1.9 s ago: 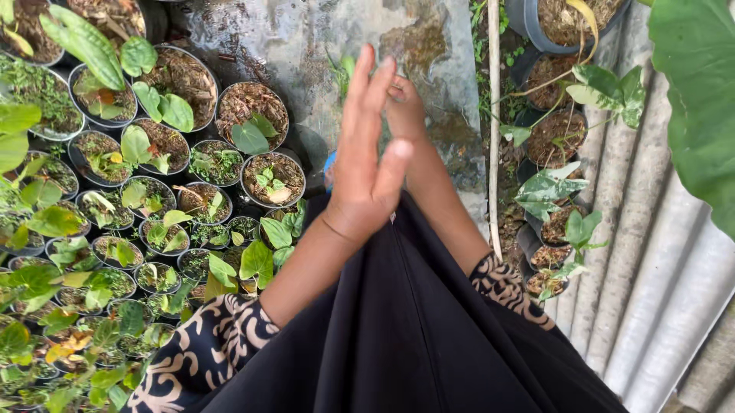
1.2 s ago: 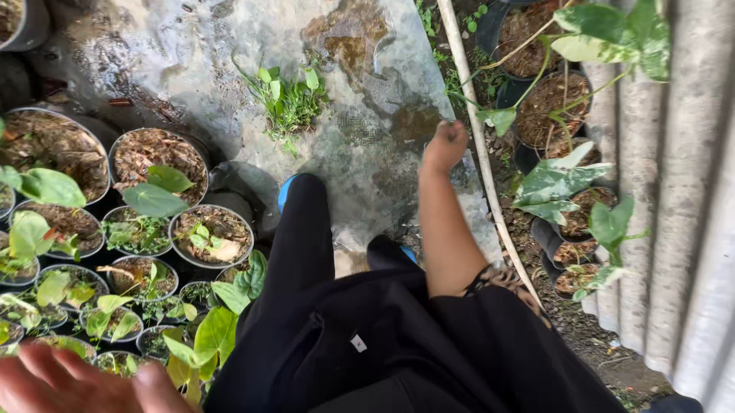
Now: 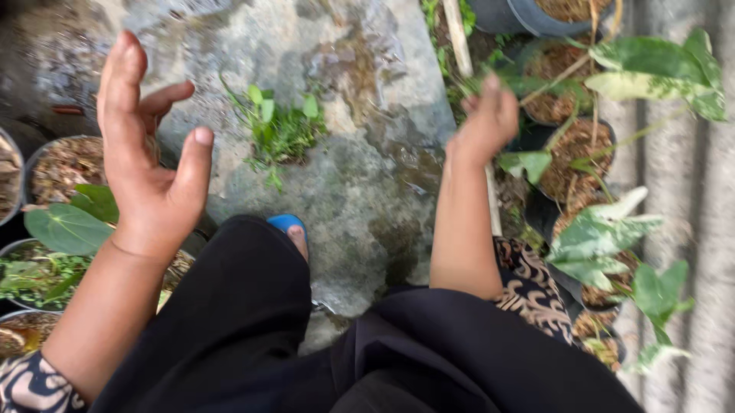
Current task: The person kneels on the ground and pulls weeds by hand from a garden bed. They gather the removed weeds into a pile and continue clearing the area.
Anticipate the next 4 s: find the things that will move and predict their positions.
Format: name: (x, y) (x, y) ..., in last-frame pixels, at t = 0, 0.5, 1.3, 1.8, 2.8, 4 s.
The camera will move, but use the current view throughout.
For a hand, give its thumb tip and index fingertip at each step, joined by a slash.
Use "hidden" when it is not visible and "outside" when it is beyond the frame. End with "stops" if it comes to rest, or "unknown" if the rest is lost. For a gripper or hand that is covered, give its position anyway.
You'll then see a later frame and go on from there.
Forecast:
dried brown leaf with long stalk: (551, 83) (551, 83) (551, 83) (551, 83) (530, 89) (493, 100)
long-bladed weed tuft: (488, 86) (322, 106) (322, 106) (322, 106) hidden hidden
left hand: (196, 129)/(135, 74) (289, 128)/(276, 70) (312, 112)/(305, 50) (304, 82)/(295, 11) (376, 153)/(400, 100) (395, 151)/(413, 105)
right hand: (491, 86)/(483, 88) (429, 112)/(437, 101) (461, 201)/(461, 167) (509, 376)/(491, 368) (487, 147)/(505, 128) (446, 111)/(436, 112)

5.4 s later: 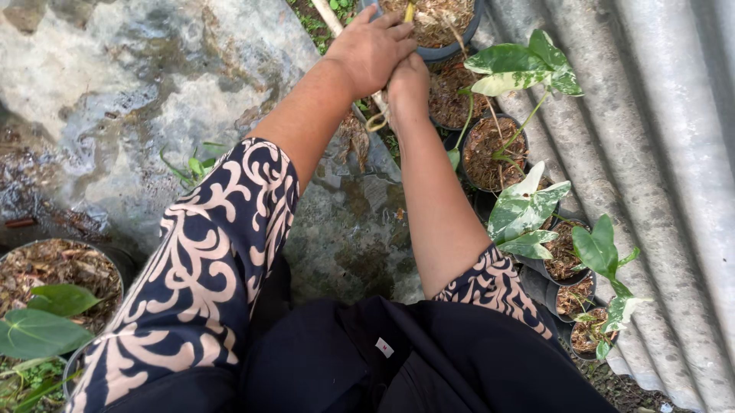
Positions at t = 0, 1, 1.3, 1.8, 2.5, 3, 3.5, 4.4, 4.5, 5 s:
dried brown leaf with long stalk: (365, 126) (367, 128) (362, 132) (216, 177) (204, 188) stops
small-leaved weed clump: hidden hidden hidden hidden (341, 71) (384, 133) (376, 124) (308, 128) (300, 128) (258, 131)
left hand: (388, 61)/(417, 34) (402, 46)/(411, 30) (400, 41)/(400, 21) (189, 178)/(197, 169) (270, 192)/(269, 149) (285, 191)/(288, 152) (293, 196)/(294, 155) (285, 155)/(287, 118) (290, 164)/(292, 130) (303, 183)/(304, 150)
right hand: (403, 50)/(393, 41) (410, 81)/(403, 89) (388, 111)/(381, 119) (216, 147)/(207, 127) (359, 100)/(349, 89) (397, 151)/(392, 135) (386, 138)/(378, 119) (290, 153)/(286, 139) (340, 149)/(344, 127) (427, 132)/(435, 126)

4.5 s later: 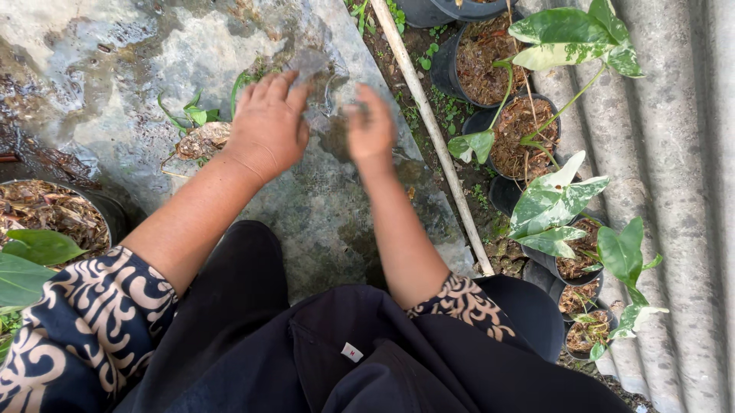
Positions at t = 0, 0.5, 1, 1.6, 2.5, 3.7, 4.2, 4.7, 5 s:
pile of green weeds: (204, 119) (204, 119) (204, 119) (204, 119) (204, 119) (204, 119) (204, 119) (211, 90) (210, 79)
dried brown leaf with long stalk: (203, 141) (203, 141) (203, 141) (203, 141) (203, 141) (203, 141) (203, 141) (206, 77) (195, 58)
small-leaved weed clump: (314, 86) (267, 83) (267, 83) (267, 83) (267, 83) (267, 83) (267, 83) hidden hidden
left hand: (301, 123)/(307, 84) (313, 146)/(318, 109) (310, 151)/(315, 112) (305, 153)/(311, 115) (307, 154)/(313, 117) (288, 159)/(293, 120) (193, 147)/(143, 136) (219, 97)/(196, 62) (169, 23)/outside
right hand: (356, 113)/(363, 89) (449, 106)/(458, 100) (438, 86)/(468, 90) (420, 77)/(436, 48) (404, 126)/(408, 106) (424, 51)/(427, 48) (285, 108)/(280, 89) (234, 81)/(223, 52) (378, 34)/(385, 17)

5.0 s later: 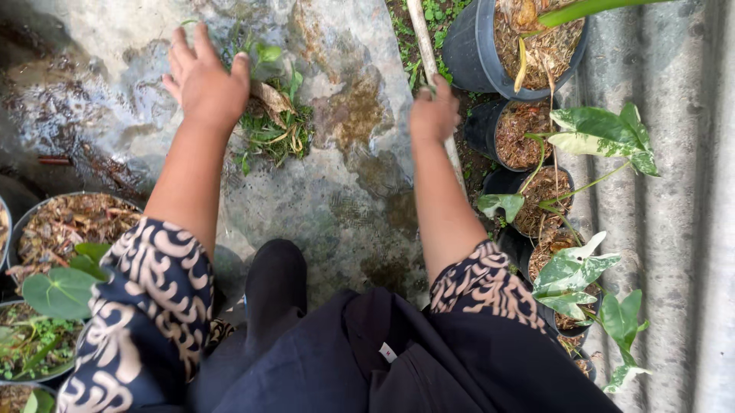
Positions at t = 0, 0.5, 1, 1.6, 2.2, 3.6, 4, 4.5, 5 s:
left hand: (244, 59)/(195, 21) (288, 68)/(258, 20) (284, 51)/(258, 24) (295, 72)/(260, 22) (295, 78)/(258, 23) (326, 43)/outside (327, 53)/(282, 4) stops
right hand: (422, 90)/(430, 76) (444, 82)/(445, 67) (405, 82)/(410, 46) (417, 47)/(417, 43) (402, 36)/(399, 29) (430, 19)/(430, 11) outside outside (440, 10)/outside

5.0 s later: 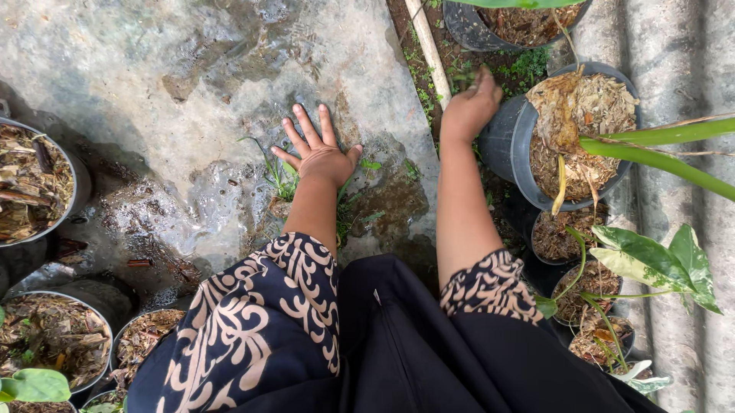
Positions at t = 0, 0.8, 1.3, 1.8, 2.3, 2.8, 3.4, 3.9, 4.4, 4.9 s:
right hand: (473, 88)/(480, 69) (454, 75)/(452, 65) (429, 129)/(433, 118) (450, 86)/(455, 80) (440, 116)/(443, 105) (464, 131)/(468, 131) (460, 109)/(461, 104) (481, 84)/(490, 81) (449, 98)/(459, 83) (455, 92)/(470, 80)

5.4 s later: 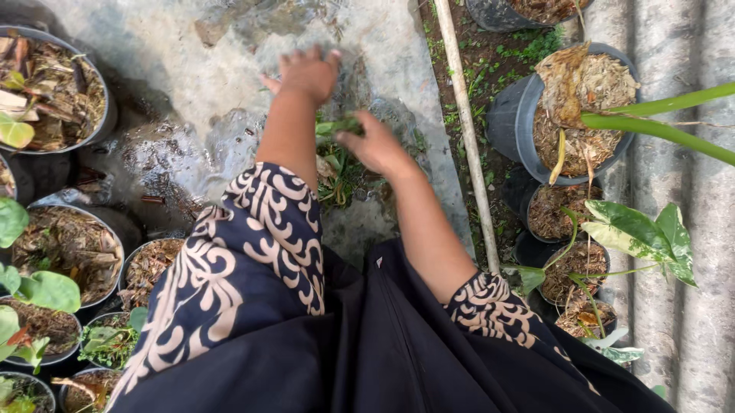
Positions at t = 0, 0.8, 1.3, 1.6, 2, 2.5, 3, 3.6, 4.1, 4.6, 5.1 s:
pile of green weeds: (335, 166) (311, 82) (310, 76) (310, 76) (310, 76) (310, 76) (305, 89) (289, 68) (328, 9) hidden hidden
dried brown leaf with long stalk: (325, 168) (296, 49) (305, 46) (305, 46) (305, 46) (305, 46) (288, 52) (295, 50) outside hidden hidden
left hand: (335, 53)/(317, 39) (278, 65)/(261, 76) (291, 116)/(240, 91) (311, 113)/(246, 84) (313, 104)/(246, 83) (319, 108)/(251, 89) (282, 124)/(243, 108) (286, 81)/(302, 70) (328, 94)/(354, 65) unknown
right hand: (350, 129)/(354, 115) (334, 84)/(351, 55) (348, 83)/(348, 71) (428, 12)/outside outside (342, 27)/(345, 10) (292, 73)/(301, 34) (312, 79)/(305, 73) (378, 67)/(353, 34) unknown

